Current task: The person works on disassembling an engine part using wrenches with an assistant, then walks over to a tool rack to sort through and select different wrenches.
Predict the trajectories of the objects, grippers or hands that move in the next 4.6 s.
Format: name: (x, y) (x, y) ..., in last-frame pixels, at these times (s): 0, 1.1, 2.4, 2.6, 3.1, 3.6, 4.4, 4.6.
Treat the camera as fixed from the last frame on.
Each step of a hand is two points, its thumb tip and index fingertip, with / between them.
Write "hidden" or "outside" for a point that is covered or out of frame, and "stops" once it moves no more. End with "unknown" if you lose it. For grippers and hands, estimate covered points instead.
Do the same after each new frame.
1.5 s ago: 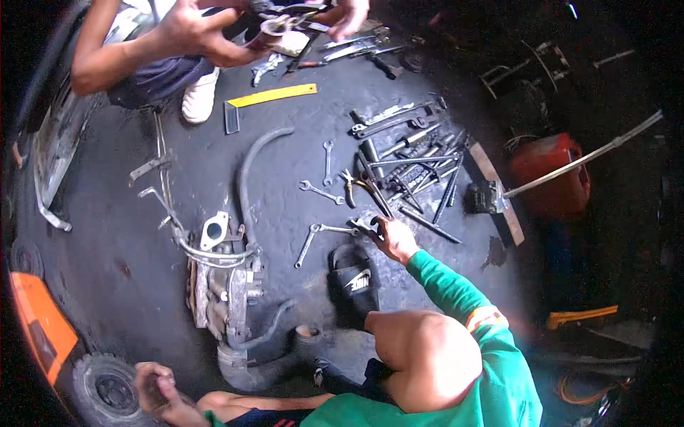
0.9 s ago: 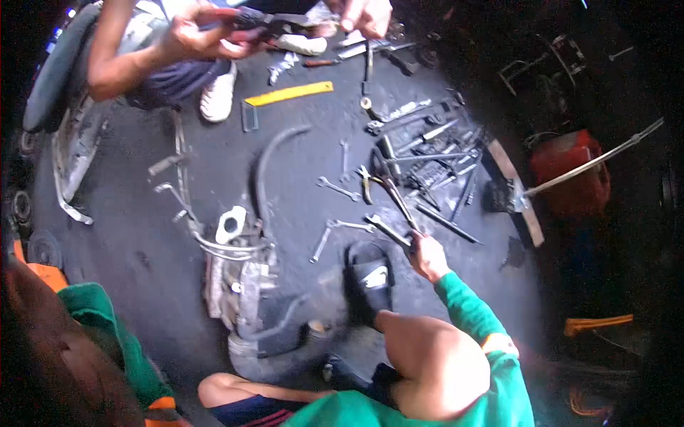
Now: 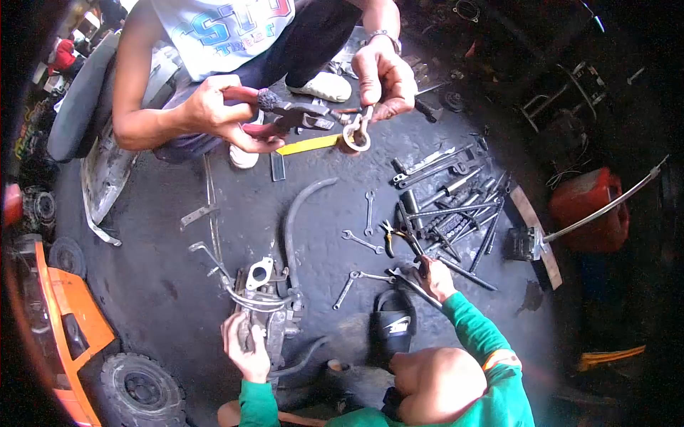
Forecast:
left hand: (254, 327)/(245, 316) (260, 386)/(251, 370) unknown
right hand: (414, 272)/(420, 263) (345, 345)/(328, 338) unknown

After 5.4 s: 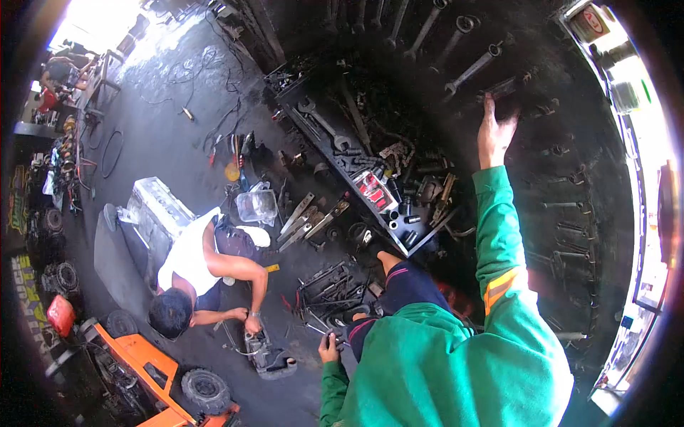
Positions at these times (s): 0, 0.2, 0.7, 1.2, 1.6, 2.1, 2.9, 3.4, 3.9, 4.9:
large silver combination wrench: hidden hidden hidden hidden hidden hidden hidden hidden (428, 19) (419, 38)
bunch of medium steel wrenches: (507, 86) (507, 86) (486, 102) (489, 106) (490, 104) (487, 103) (484, 102) (501, 93) stops
right hand: (487, 97)/(513, 98) (488, 94)/(502, 99) (494, 104)/(492, 103) (510, 109)/(496, 98) (491, 111)/(492, 106) (494, 130)/(485, 109) (502, 117)/(495, 93) (490, 114)/(498, 110) (422, 94)/(443, 76) (417, 51)/(425, 52)

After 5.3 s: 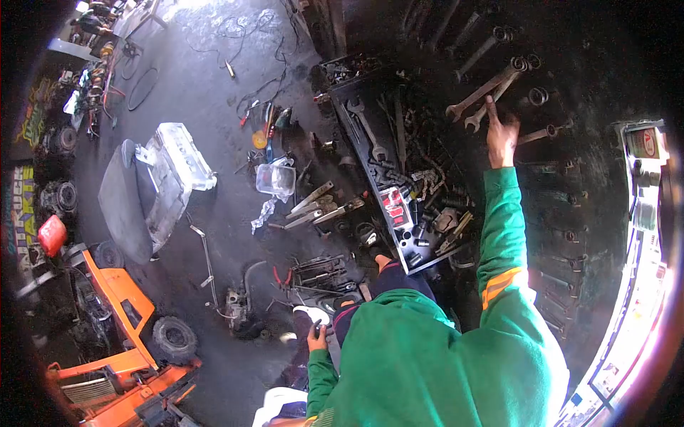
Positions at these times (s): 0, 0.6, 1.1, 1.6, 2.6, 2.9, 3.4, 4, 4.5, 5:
large silver combination wrench: (492, 97) (496, 87) (435, 125) (356, 217) (201, 398) (189, 375) (206, 365) (221, 341) stops
left hand: (323, 325)/(320, 319) (322, 322)/(319, 317) (325, 319)/(322, 313) (322, 343)/(318, 337) (247, 389)/(247, 386) (217, 392)/(217, 388) (190, 402)/(194, 402) (224, 330)/(225, 328) stops
right hand: (486, 100)/(501, 106) (487, 88)/(488, 91) (432, 133)/(447, 132) (355, 206)/(352, 195) (215, 389)/(214, 382) (201, 368)/(205, 362) (216, 361)/(225, 361) (224, 337)/(223, 335) (224, 336)/(224, 332) (219, 332)/(217, 328)

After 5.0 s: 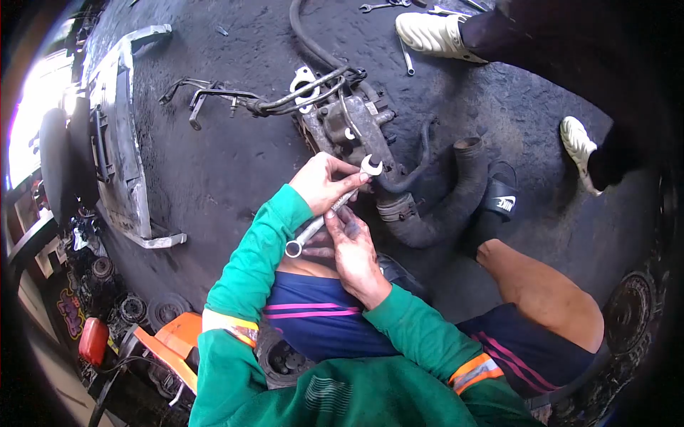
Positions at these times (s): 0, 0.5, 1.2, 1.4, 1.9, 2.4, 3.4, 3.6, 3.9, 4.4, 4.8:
large silver combination wrench: (332, 208) (333, 206) (334, 210) (338, 212) (343, 217) (350, 220) (425, 122) (405, 112) (394, 125) (395, 118) (387, 82)
left hand: (366, 180)/(364, 181) (369, 177)/(361, 176) (373, 180)/(366, 180) (372, 178)/(366, 179) (371, 180)/(371, 187) (375, 182)/(373, 187) (357, 167)/(337, 155) (367, 172)/(349, 157) stops
right hand: (329, 209)/(317, 206) (326, 209)/(316, 203) (331, 214)/(320, 208) (334, 216)/(325, 209) (356, 217)/(331, 218) (359, 220)/(337, 221) (427, 117)/(436, 102) (408, 116)/(414, 101) (401, 127)/(395, 109) (403, 124)/(394, 106) (387, 91)/(380, 102)

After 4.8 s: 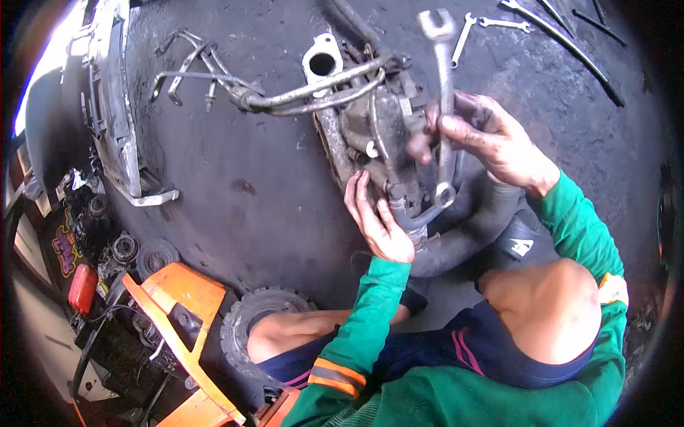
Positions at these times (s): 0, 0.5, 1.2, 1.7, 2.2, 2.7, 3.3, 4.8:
large silver combination wrench: (446, 105) (438, 130) (543, 108) hidden hidden hidden hidden hidden
right hand: (443, 124)/(427, 130) (434, 136)/(422, 131) (545, 128)/(543, 119) unknown

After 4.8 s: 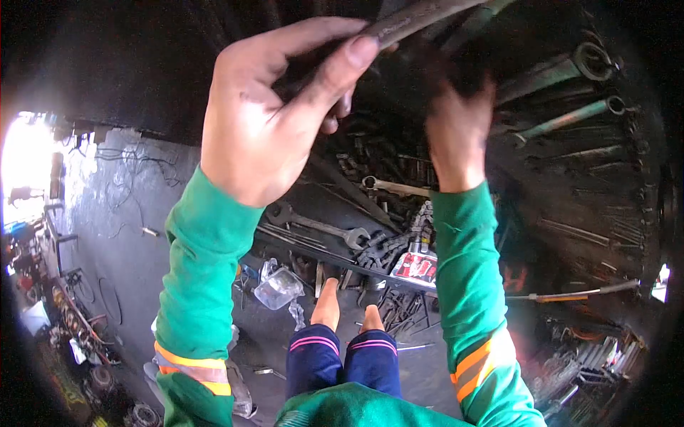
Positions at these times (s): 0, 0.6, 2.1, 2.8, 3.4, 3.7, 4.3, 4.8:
large silver combination wrench: (398, 27) (444, 74) (379, 61) (375, 59) (421, 37) (430, 45) (363, 34) (363, 34)
bunch of large greasy wrenches: hidden (477, 111) (488, 95) (489, 90) (481, 60) (491, 57) (492, 68) (500, 74)
greenish steel combination wrench: hidden hidden (416, 67) (416, 67) (425, 63) (429, 61) (438, 57) (447, 64)
large dark combination wrench: hidden hidden hidden hidden outside outside outside (274, 9)
left hand: (375, 44)/(372, 43) (413, 109)/(400, 84) (379, 125)/(379, 104) (374, 146)/(376, 129) (392, 142)/(395, 119) (392, 161)/(374, 106) (340, 44)/(319, 14) (271, 74)/(293, 69)
right hand: (428, 80)/(439, 50) (452, 142)/(451, 107) (477, 149)/(474, 126) (479, 146)/(480, 122) (444, 150)/(454, 113) (443, 121)/(446, 100) (462, 121)/(438, 112) (471, 131)/(442, 111)

